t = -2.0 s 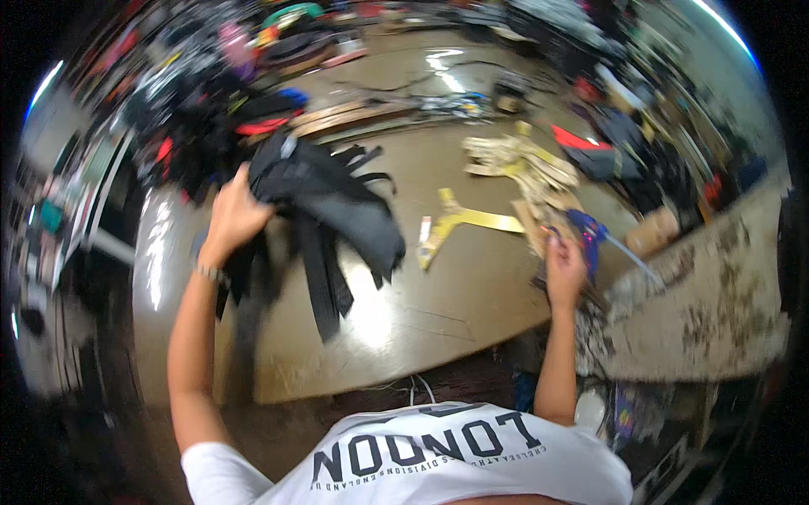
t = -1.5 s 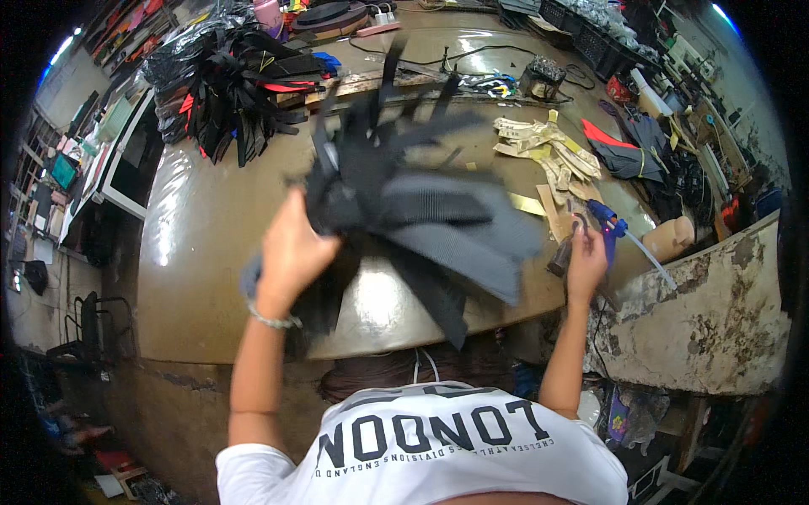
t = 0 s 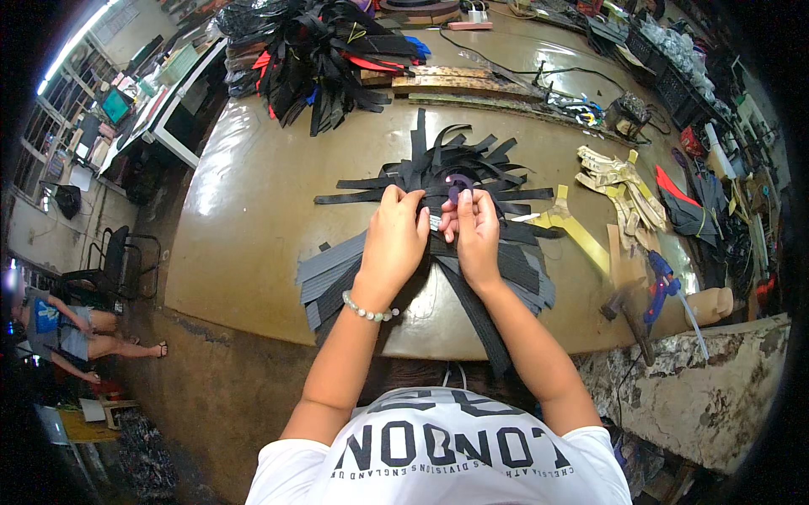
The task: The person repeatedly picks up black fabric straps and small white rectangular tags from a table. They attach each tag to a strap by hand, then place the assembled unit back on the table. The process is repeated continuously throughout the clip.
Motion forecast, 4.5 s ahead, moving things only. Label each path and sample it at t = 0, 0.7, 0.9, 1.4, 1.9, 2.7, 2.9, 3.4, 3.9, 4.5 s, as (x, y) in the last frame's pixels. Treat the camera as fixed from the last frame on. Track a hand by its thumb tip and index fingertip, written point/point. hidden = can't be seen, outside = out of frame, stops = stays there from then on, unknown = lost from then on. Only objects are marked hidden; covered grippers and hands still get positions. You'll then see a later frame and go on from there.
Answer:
purple thread snips: (458, 187) (433, 207) (431, 206) (429, 206) (465, 181) (449, 202) (447, 211) (431, 220) (455, 192) (427, 206)
black Y-shaped strap with tag: (431, 227) (428, 228) (427, 230) (424, 229) (430, 226) (429, 220) (427, 223) (425, 222) (429, 223) (410, 216)
left hand: (424, 211)/(418, 200) (411, 196)/(406, 202) (410, 197)/(406, 202) (409, 197)/(406, 201) (444, 334)/(440, 324) (421, 232)/(417, 225) (418, 231)/(412, 226) (414, 226)/(409, 221) (420, 231)/(402, 216) (404, 227)/(395, 218)
right hand: (464, 193)/(452, 200) (438, 208)/(444, 217) (436, 209)/(443, 217) (432, 208)/(442, 215) (473, 183)/(462, 196) (453, 206)/(452, 217) (450, 213)/(457, 216) (436, 225)/(446, 226) (463, 201)/(459, 211) (430, 211)/(430, 215)

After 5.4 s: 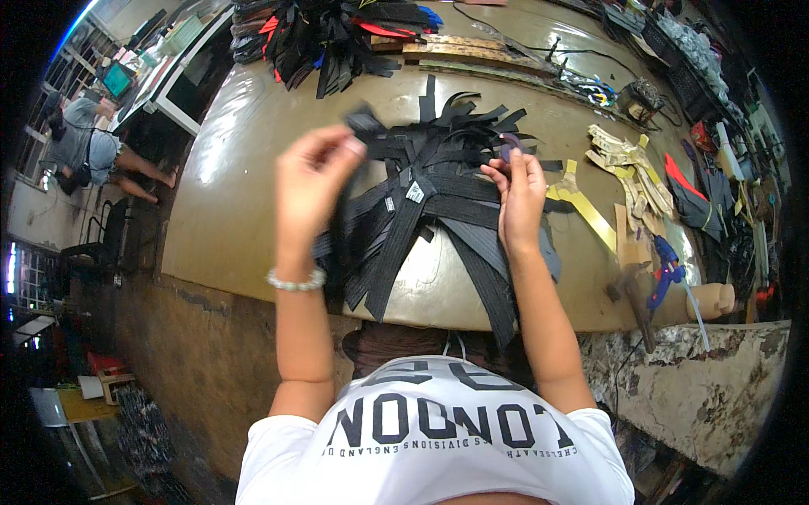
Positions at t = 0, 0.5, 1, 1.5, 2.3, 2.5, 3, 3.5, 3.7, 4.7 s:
purple thread snips: (509, 145) (460, 160) (461, 162) (438, 179) (459, 161) (455, 167) (454, 178) (440, 198) (442, 191) (432, 175)
black Y-shaped strap with tag: (354, 136) (288, 171) stops
black Y-shaped strap with tag: (415, 194) (415, 194) (421, 198) (415, 209) (422, 208) (425, 204) (426, 203) (425, 208) (422, 206) (418, 206)
left hand: (357, 147)/(350, 136) (325, 179)/(322, 171) (428, 181)/(421, 177) (403, 180)/(401, 182) (437, 233)/(429, 205) (431, 221)/(438, 185) (432, 212)/(434, 204) (420, 208)/(416, 203) (413, 207)/(405, 206) (410, 205)/(401, 197)
right hand: (508, 150)/(499, 157) (464, 165)/(461, 177) (464, 167)/(459, 182) (440, 183)/(444, 191) (464, 161)/(454, 176) (461, 164)/(456, 180) (456, 177)/(456, 190) (445, 203)/(449, 204) (448, 196)/(450, 195) (439, 179)/(439, 187)

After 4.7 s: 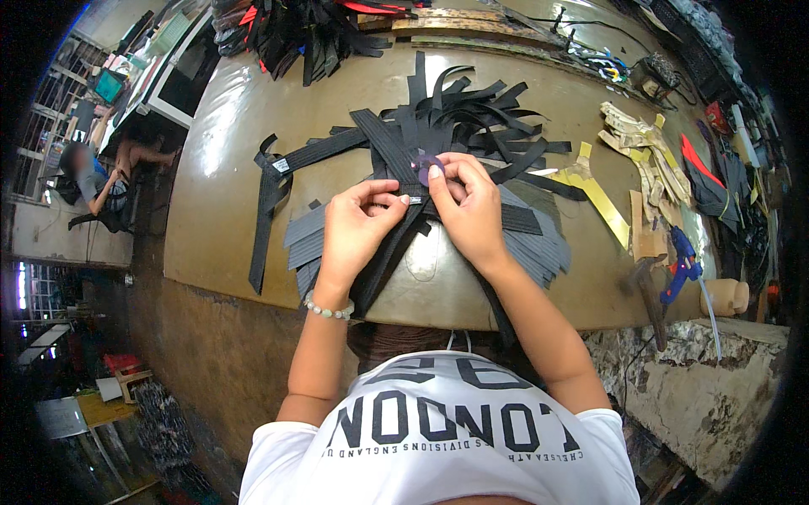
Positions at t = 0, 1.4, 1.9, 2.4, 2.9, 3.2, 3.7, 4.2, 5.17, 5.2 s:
purple thread snips: (427, 164) (480, 141) (652, 250) (658, 225) (424, 158) (411, 175) (405, 181) (432, 149) (393, 173) (393, 172)
black Y-shaped strap with tag: (413, 198) (213, 138) (257, 187) stops
black Y-shaped strap with tag: hidden (380, 198) (381, 199) (385, 187) (410, 181) (401, 194) (397, 193) (394, 201) stops
left hand: (405, 198)/(396, 188) (213, 159)/(206, 157) (384, 204)/(367, 184) (397, 194)/(379, 188) (412, 181)/(400, 176) (393, 183)/(390, 189) (387, 175)/(385, 183) (407, 212)/(382, 191) (382, 186)/(382, 192) (380, 187)/(381, 193)
right hand: (434, 169)/(436, 177) (489, 142)/(476, 147) (662, 256)/(661, 261) (657, 226)/(655, 229) (426, 165)/(429, 172) (413, 181)/(422, 183) (410, 182)/(420, 180) (437, 150)/(431, 167) (396, 178)/(403, 177) (396, 181)/(403, 179)

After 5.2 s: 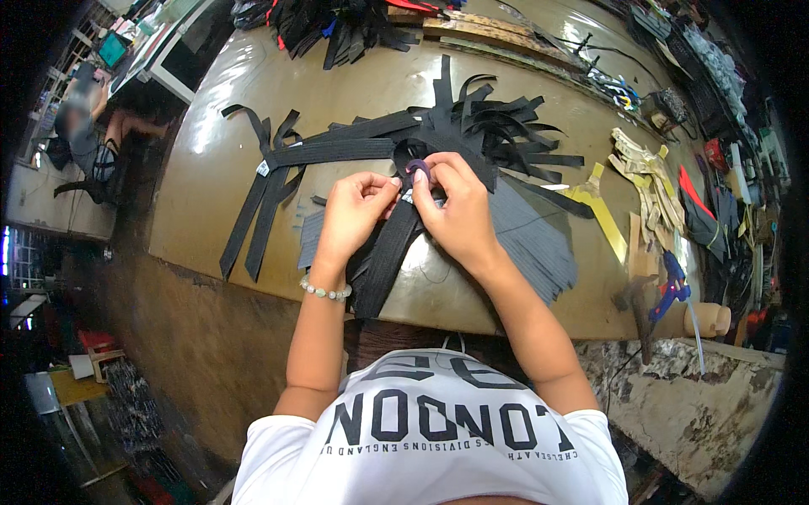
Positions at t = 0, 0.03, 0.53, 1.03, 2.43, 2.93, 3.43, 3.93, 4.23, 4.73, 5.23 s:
purple thread snips: (417, 169) (417, 169) (412, 179) (426, 165) (519, 138) (502, 136) (506, 149) (501, 143) (526, 136) (639, 182) (464, 185)
black Y-shaped strap with tag: (408, 196) (408, 195) (400, 197) (412, 192) (254, 133) (269, 152) (269, 152) (278, 167) (295, 171) (411, 228) (427, 242)
left hand: (400, 182)/(397, 187) (398, 182)/(396, 188) (388, 174)/(390, 182) (403, 181)/(393, 180) (244, 142)/(256, 134) (366, 143)/(367, 126) (505, 215)/(507, 193) (280, 190)/(279, 171) (291, 158)/(287, 155) (400, 193)/(394, 191) (403, 209)/(403, 196)
right hand: (420, 175)/(426, 175) (419, 178)/(426, 177) (417, 180)/(424, 177) (431, 169)/(435, 172) (530, 148)/(505, 145) (511, 144)/(489, 148) (514, 151)/(493, 157) (510, 148)/(488, 169) (537, 141)/(511, 155) (654, 190)/(633, 184) (469, 188)/(456, 196)

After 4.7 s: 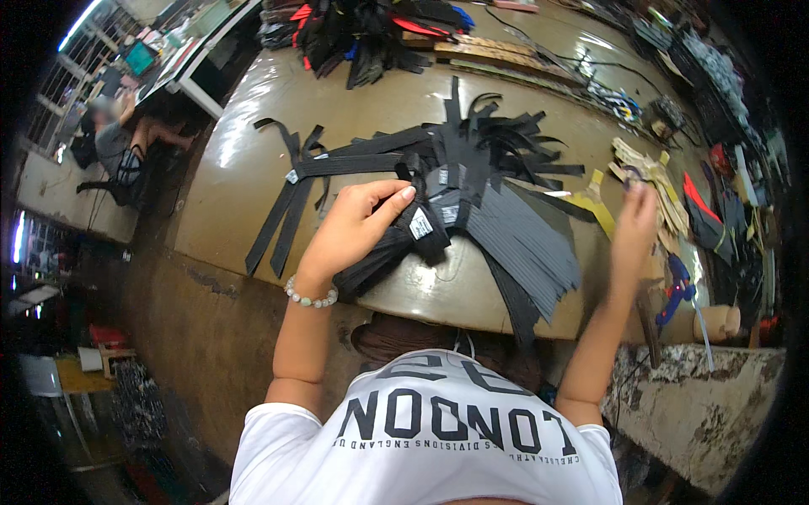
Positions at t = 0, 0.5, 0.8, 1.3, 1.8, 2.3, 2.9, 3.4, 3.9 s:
purple thread snips: (633, 182) (469, 188) (458, 208) (452, 218) (445, 207) (465, 201) (689, 321) (641, 254) (466, 196)
black Y-shaped strap with tag: (421, 223) (434, 235) (437, 238) (437, 240) (436, 242) (427, 233) (294, 155) stops
left hand: (411, 194)/(407, 195) (415, 208)/(415, 198) (416, 215)/(419, 196) (415, 215)/(416, 192) (414, 217)/(415, 195) (394, 205)/(395, 183) (301, 173)/(280, 152) (455, 207)/(450, 198) (443, 198)/(437, 196)
right hand: (648, 187)/(629, 185) (473, 190)/(462, 199) (464, 213)/(469, 217) (464, 222)/(474, 223) (453, 215)/(460, 217) (469, 205)/(476, 211) (688, 321)/(694, 321) (641, 266)/(638, 265) (476, 196)/(477, 198)

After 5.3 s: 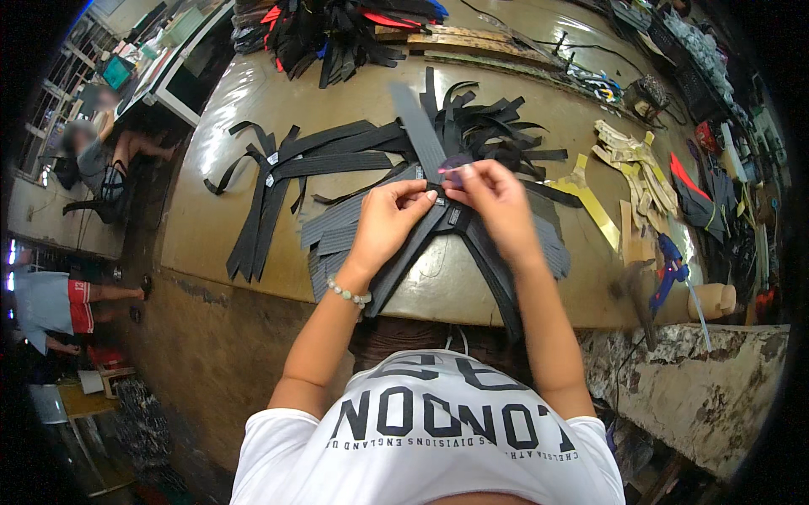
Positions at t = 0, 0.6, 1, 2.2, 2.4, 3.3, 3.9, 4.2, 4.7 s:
purple thread snips: (454, 168) (441, 177) (434, 184) (434, 194) (433, 197) (472, 179) (467, 185) (460, 192) (464, 192)
left hand: (434, 196)/(424, 188) (421, 188)/(419, 195) (417, 188)/(415, 194) (417, 209)/(409, 211) (417, 207)/(409, 211) (439, 201)/(434, 194) (444, 202)/(439, 197) (441, 205)/(436, 200) (428, 213)/(423, 212)
right hand: (465, 168)/(455, 173) (447, 181)/(452, 184) (441, 184)/(447, 185) (441, 200)/(447, 194) (439, 201)/(446, 193) (479, 176)/(472, 183) (472, 188)/(470, 188) (470, 197)/(468, 195) (471, 197)/(470, 199)

